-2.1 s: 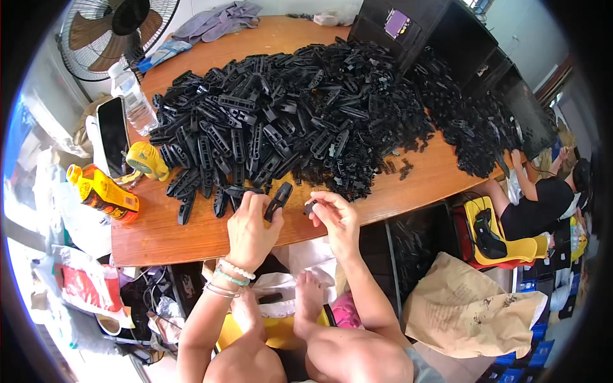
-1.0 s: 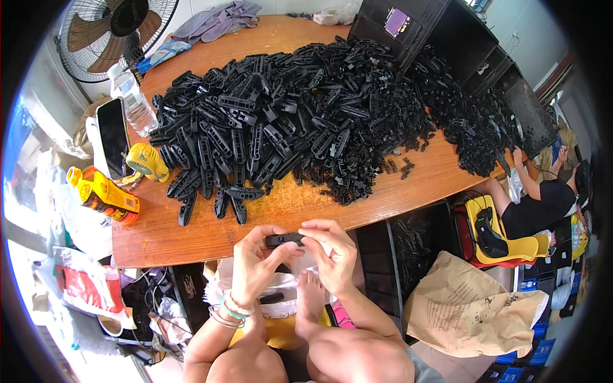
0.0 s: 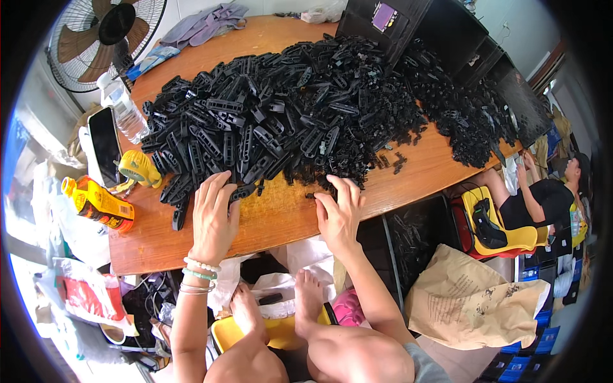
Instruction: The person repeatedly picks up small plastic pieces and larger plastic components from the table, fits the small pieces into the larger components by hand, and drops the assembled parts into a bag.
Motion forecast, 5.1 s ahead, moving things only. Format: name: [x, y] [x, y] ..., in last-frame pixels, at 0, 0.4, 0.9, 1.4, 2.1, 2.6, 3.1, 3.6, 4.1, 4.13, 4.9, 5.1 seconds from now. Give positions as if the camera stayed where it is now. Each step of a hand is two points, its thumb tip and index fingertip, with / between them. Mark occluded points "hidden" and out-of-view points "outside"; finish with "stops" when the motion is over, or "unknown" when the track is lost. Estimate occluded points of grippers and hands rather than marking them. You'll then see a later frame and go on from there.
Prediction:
black oblong plastic housing: [239, 193] [260, 221] [265, 229] [269, 240] hidden hidden hidden hidden hidden hidden hidden hidden
black oblong plastic housing: hidden [247, 191] [247, 191] [247, 191] [250, 185] [270, 220] [283, 249] [283, 248] hidden hidden hidden hidden
black oblong plastic housing: [225, 208] [225, 208] [225, 208] [225, 208] [225, 208] [225, 208] [225, 208] [225, 208] [218, 205] [217, 206] [243, 233] [254, 239]
small black plastic insert: [311, 196] [305, 199] [296, 195] [281, 237] hidden hidden hidden hidden hidden hidden hidden hidden
small black plastic insert: hidden hidden hidden [344, 207] [342, 206] [337, 220] [292, 245] hidden hidden hidden hidden hidden
small black plastic insert: hidden hidden hidden hidden hidden [260, 187] [260, 187] [260, 187] [260, 187] [259, 188] [276, 221] [276, 228]
left hand: [231, 200]/[232, 183] [263, 232]/[257, 214] [266, 237]/[261, 223] [277, 245]/[275, 235] [247, 203]/[246, 189] [271, 232]/[264, 217] [292, 257]/[287, 241] [283, 256]/[283, 245] [234, 221]/[228, 208] [233, 221]/[228, 209] [265, 241]/[258, 232] [270, 246]/[260, 230]
right hand: [321, 201]/[321, 192] [307, 210]/[307, 203] [305, 199]/[305, 194] [289, 249]/[284, 238] [344, 204]/[350, 201] [343, 217]/[340, 206] [306, 248]/[304, 238] [298, 252]/[298, 237] [268, 191]/[267, 184] [264, 188]/[265, 181] [285, 228]/[280, 217] [287, 229]/[284, 219]

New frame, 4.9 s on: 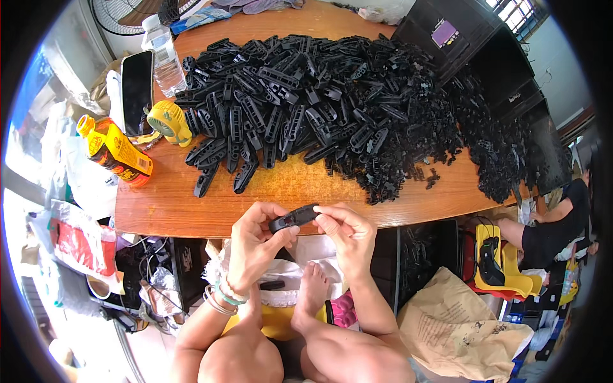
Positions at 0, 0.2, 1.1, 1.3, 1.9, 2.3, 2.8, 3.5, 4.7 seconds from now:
black oblong plastic housing: [294, 218] [303, 227] [298, 232] [305, 251] hidden hidden hidden hidden hidden
black oblong plastic housing: [244, 176] [244, 176] [244, 176] [244, 176] [266, 197] [285, 210] [303, 225] [295, 231] hidden
small black plastic insert: hidden hidden hidden hidden [336, 180] [316, 203] [310, 219] hidden hidden
left hand: [293, 228]/[287, 217] [298, 235]/[289, 215] [295, 239]/[286, 225] [267, 224]/[263, 215] [265, 209]/[257, 198] [275, 219]/[270, 205] [300, 233]/[289, 215] [295, 238]/[283, 227] [280, 149]/[276, 125]
right hand: [317, 219]/[314, 207] [320, 220]/[318, 209] [309, 236]/[308, 220] [312, 248]/[309, 237] [336, 187]/[340, 184] [323, 209]/[327, 205] [319, 221]/[320, 216] [308, 238]/[312, 221] [317, 208]/[322, 201]

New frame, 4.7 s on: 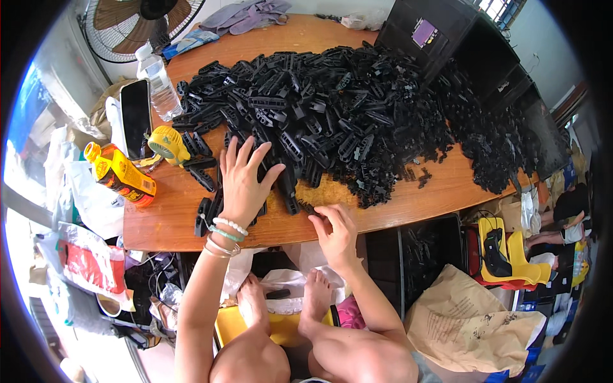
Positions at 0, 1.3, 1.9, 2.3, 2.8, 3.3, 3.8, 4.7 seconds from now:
black oblong plastic housing: hidden hidden hidden hidden hidden hidden [281, 198] [290, 229]
small black plastic insert: [312, 212] [315, 216] [311, 228] hidden hidden hidden hidden hidden
small black plastic insert: hidden hidden [310, 207] [310, 207] [310, 207] [320, 204] [314, 211] [305, 227]
left hand: [273, 164]/[268, 141] [298, 228]/[293, 198] [302, 239]/[289, 220] [299, 234]/[283, 215] [271, 216]/[277, 204] [275, 196]/[284, 176] [281, 209]/[273, 191] [297, 237]/[293, 222]
right hand: [313, 216]/[318, 209] [323, 222]/[322, 213] [324, 234]/[321, 225] [312, 240]/[312, 223] [309, 245]/[308, 236] [322, 211]/[325, 202] [312, 220]/[314, 214] [311, 232]/[314, 224]

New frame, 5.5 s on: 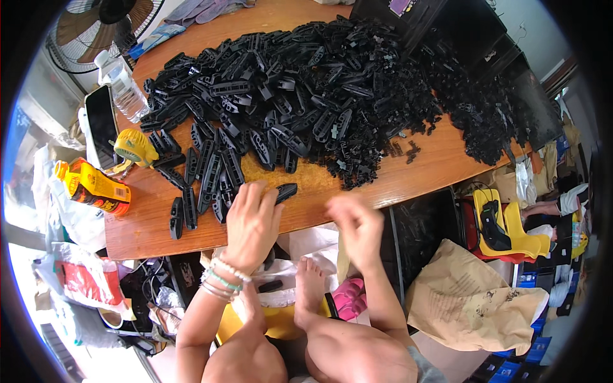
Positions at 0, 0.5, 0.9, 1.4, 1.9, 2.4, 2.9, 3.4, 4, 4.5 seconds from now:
black oblong plastic housing: [282, 193] [286, 213] [284, 218] [282, 236] [279, 234] hidden hidden hidden hidden hidden
black oblong plastic housing: hidden hidden hidden hidden hidden hidden hidden [292, 223] [292, 237] [284, 230]
small black plastic insert: hidden [351, 175] [309, 218] [294, 235] hidden hidden hidden hidden hidden hidden
small black plastic insert: hidden hidden hidden hidden hidden hidden [335, 183] [326, 213] [299, 232] [295, 228]
left hand: [276, 208]/[273, 191] [285, 225]/[283, 210] [289, 233]/[276, 221] [291, 243]/[282, 225] [280, 238]/[276, 227] [249, 202]/[250, 174] [230, 187]/[235, 165] [286, 241]/[282, 217] [292, 245]/[279, 214] [287, 241]/[268, 227]
right hand: [331, 215]/[332, 200] [348, 178]/[351, 173] [320, 220]/[319, 212] [303, 233]/[303, 229] [297, 238]/[298, 224] [302, 245]/[299, 234] [341, 186]/[342, 181] [333, 215]/[329, 206] [308, 234]/[307, 225] [306, 234]/[307, 226]

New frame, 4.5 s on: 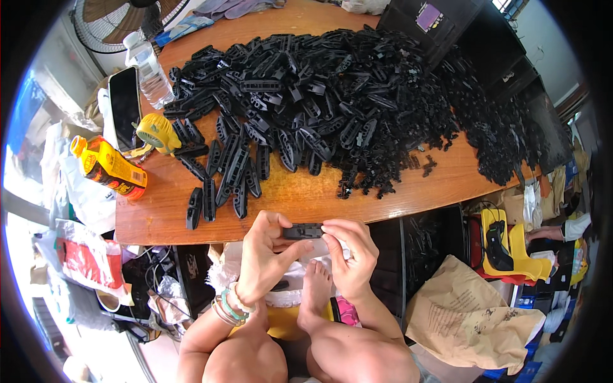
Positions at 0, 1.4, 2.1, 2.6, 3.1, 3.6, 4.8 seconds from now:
black oblong plastic housing: hidden [267, 209] [290, 234] [298, 244] hidden hidden hidden
black oblong plastic housing: hidden [282, 181] [282, 181] [282, 181] [280, 187] [303, 228] [297, 255]
small black plastic insert: hidden [349, 178] [302, 233] hidden hidden hidden hidden
small black plastic insert: hidden hidden [335, 190] [335, 190] [329, 191] [310, 221] hidden
left hand: [304, 241]/[286, 226] [265, 219]/[254, 208] [293, 241]/[288, 228] [296, 249]/[290, 236] [275, 197]/[275, 193] [296, 232]/[289, 200] [285, 232]/[278, 214]
right hand: [324, 237]/[326, 229] [356, 180]/[356, 175] [308, 233]/[313, 227] [311, 254]/[309, 239] [334, 197]/[338, 190] [317, 228]/[319, 219] [313, 253]/[309, 240]

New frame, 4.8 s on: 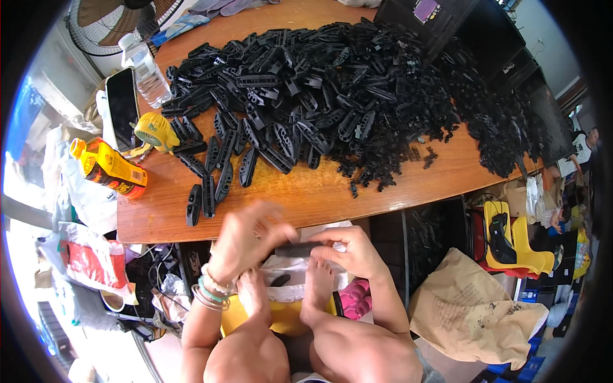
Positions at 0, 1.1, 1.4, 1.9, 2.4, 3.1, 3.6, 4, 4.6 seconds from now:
black oblong plastic housing: [248, 167] [290, 208] [297, 223] [295, 228] [295, 252] hidden hidden hidden hidden
black oblong plastic housing: [276, 159] [276, 159] [276, 159] [276, 159] [276, 159] [276, 159] [281, 171] [267, 191] [280, 212]
small black plastic insert: hidden [328, 205] [309, 218] hidden hidden hidden hidden hidden hidden
left hand: [285, 226]/[278, 208] [284, 218]/[278, 204] [297, 232]/[295, 215] [295, 232]/[296, 223] [293, 239]/[285, 224] [279, 227]/[276, 219] [273, 189]/[277, 177] [267, 196]/[260, 189] [266, 200]/[274, 182]
right hand: [314, 247]/[310, 234] [338, 207]/[335, 198] [316, 221]/[315, 211] [310, 233]/[308, 219] [306, 253]/[305, 247] [349, 242]/[346, 244] [344, 174]/[342, 161] [344, 167]/[341, 159] [346, 172]/[344, 163]

